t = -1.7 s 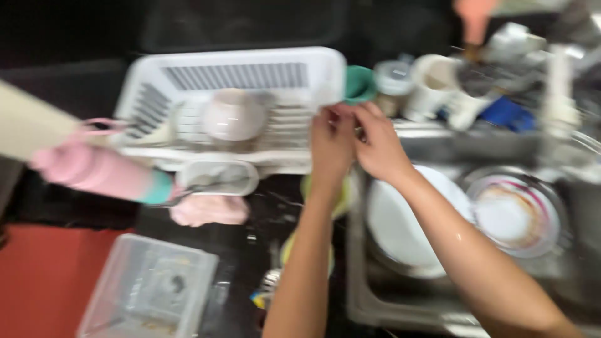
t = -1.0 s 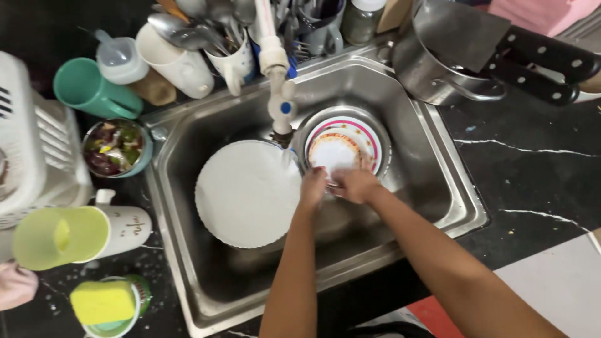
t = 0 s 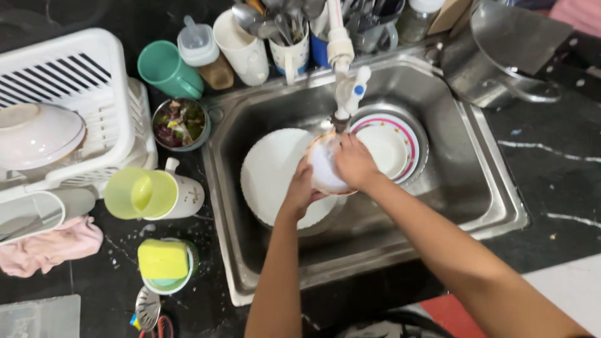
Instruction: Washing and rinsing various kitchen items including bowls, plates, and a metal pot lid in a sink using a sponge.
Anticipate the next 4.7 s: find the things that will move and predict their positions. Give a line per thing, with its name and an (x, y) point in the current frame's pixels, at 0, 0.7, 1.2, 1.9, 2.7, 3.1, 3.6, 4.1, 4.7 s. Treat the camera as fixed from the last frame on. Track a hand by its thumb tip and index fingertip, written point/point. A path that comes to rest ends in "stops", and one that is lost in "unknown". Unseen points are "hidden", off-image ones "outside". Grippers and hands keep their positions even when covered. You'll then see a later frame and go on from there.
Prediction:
small white bowl with orange rim: (328, 164) (316, 136) (338, 153) (317, 158) (346, 151) (328, 154) (349, 156) (45, 150) outside
left hand: (308, 162)/(311, 151) (341, 167)/(336, 149) (323, 126)/(321, 127) (281, 143)/(287, 145) (324, 156)/(329, 157) (291, 171)/(303, 141) (318, 144)/(323, 142) (59, 144)/(2, 137) (32, 142)/outside
right hand: (327, 169)/(327, 150) (341, 146)/(332, 137) (371, 139)/(358, 135) (354, 137)/(345, 150) (361, 137)/(367, 128) (358, 135)/(346, 135) (372, 158)/(371, 134) (150, 175)/(68, 103) (26, 154)/outside

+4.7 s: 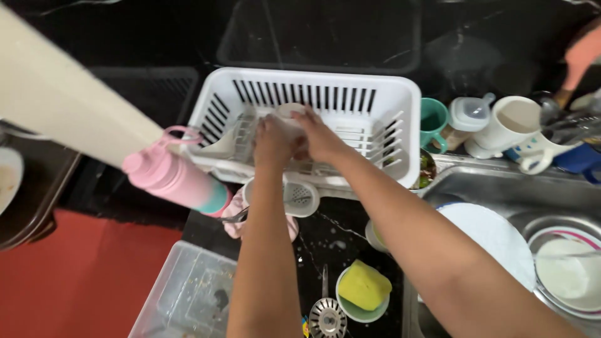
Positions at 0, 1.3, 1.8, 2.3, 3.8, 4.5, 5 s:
small white bowl with orange rim: (290, 125) hidden hidden (304, 134) stops
white bowl with blue stripes: (567, 269) (574, 288) (553, 260) (512, 262) (552, 287) (517, 262) (539, 263)
left hand: (303, 142)/(270, 117) (550, 275)/(545, 265) (523, 242)/(528, 249) (508, 242)/(495, 235) (540, 251)/(549, 263) (523, 226)/(508, 219) (568, 281)/(560, 251)
right hand: (298, 149)/(292, 113) (566, 323)/(561, 319) (570, 305)/(566, 295) (521, 263)/(521, 254) outside/(600, 272) (562, 244)/(535, 248) (585, 273)/(553, 256)

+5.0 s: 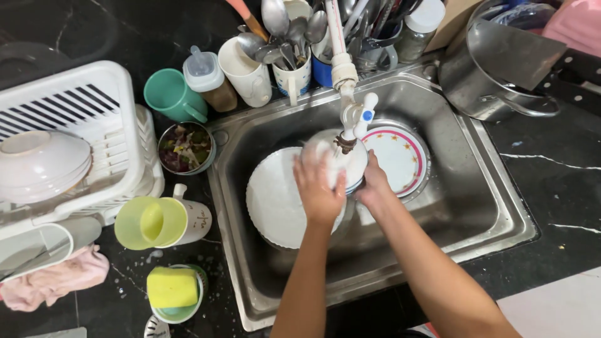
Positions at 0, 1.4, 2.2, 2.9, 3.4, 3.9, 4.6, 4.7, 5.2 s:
white bowl with blue stripes: (338, 160) (399, 180) (211, 180) (24, 156) stops
white bowl with pink rim and stars: (393, 160) (393, 160) (393, 160) (393, 160) (393, 160) (397, 160) (379, 155) (358, 154) (336, 163)
left hand: (343, 170)/(329, 148) (372, 177)/(361, 179) (179, 190)/(170, 157) (21, 153)/(36, 151) outside (371, 192)/(364, 190) (334, 149)/(363, 173) (325, 164)/(340, 169) (300, 183)/(328, 184)
right hand: (369, 149)/(348, 147) (428, 190)/(426, 160) (257, 203)/(186, 181) (11, 174)/outside (6, 200)/outside (380, 197)/(380, 178) (401, 183)/(388, 170) (384, 204)/(367, 192) (320, 192)/(315, 160)

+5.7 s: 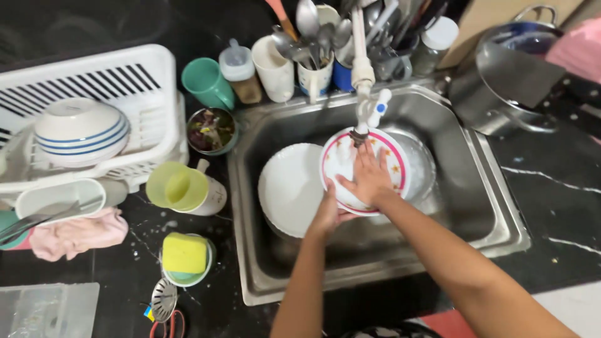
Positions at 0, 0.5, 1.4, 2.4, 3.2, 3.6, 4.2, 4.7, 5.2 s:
white bowl with pink rim and stars: (363, 171) (347, 172) (343, 178) (324, 169) (333, 167) (340, 180) (355, 168) (370, 161) (281, 133)
left hand: (328, 183)/(341, 184) (314, 183)/(328, 186) (300, 175)/(293, 177) (282, 168)/(289, 161) (317, 147)/(298, 149) (302, 158)/(306, 150) (327, 163)/(323, 137) (337, 180)/(335, 181) (266, 163)/(269, 128)
right hand: (336, 177)/(353, 143) (343, 185)/(348, 152) (394, 164)/(366, 166) (366, 185)/(364, 159) (372, 179)/(363, 179) (383, 175)/(360, 186) (380, 186)/(386, 161) (403, 151)/(408, 144) (337, 197)/(336, 177)

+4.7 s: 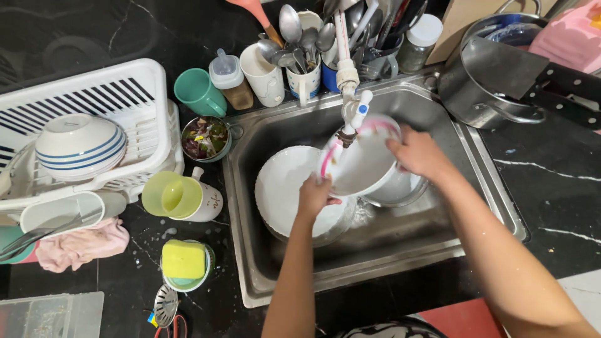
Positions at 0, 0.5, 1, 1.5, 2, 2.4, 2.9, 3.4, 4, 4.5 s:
white bowl with pink rim and stars: (362, 157) (271, 135) (203, 108) (94, 145) (77, 149) (64, 133) stops
shallow stainless steel bowl: (400, 186) (400, 186) (400, 186) (400, 186) (400, 186) (400, 186) (396, 148) (414, 137) (382, 170) (352, 174)
left hand: (328, 177)/(327, 178) (254, 165)/(254, 131) (139, 160)/(128, 143) (3, 190)/outside (58, 179)/outside (303, 192)/(303, 191) (379, 194)/(380, 172) (369, 144)/(354, 134) (320, 182)/(320, 173) (313, 190)/(298, 166)
right hand: (390, 145)/(396, 138) (329, 194)/(327, 175) (254, 109)/(248, 106) (111, 123)/(115, 127) (90, 138)/(96, 111) (304, 177)/(293, 178) (382, 198)/(383, 187) (405, 164)/(395, 158) (378, 222)/(362, 208) (339, 190)/(341, 163)

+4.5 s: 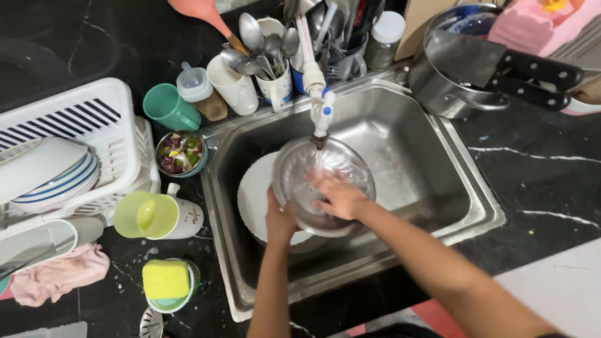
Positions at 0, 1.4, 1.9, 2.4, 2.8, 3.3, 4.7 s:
shallow stainless steel bowl: (324, 185) (316, 171) (367, 152) (380, 173) (301, 164) (299, 161) (324, 167)
left hand: (291, 202)/(276, 180) (282, 173)/(271, 156) (326, 173)/(322, 176) (320, 171)/(326, 172) (251, 164)/(262, 158) (250, 179)/(263, 170) (268, 174)/(284, 170)
right hand: (319, 200)/(319, 173) (359, 175)/(359, 166) (411, 118)/(400, 99) (441, 160)/(437, 147) (353, 162)/(345, 162) (324, 179)/(346, 141) (373, 144)/(370, 140)

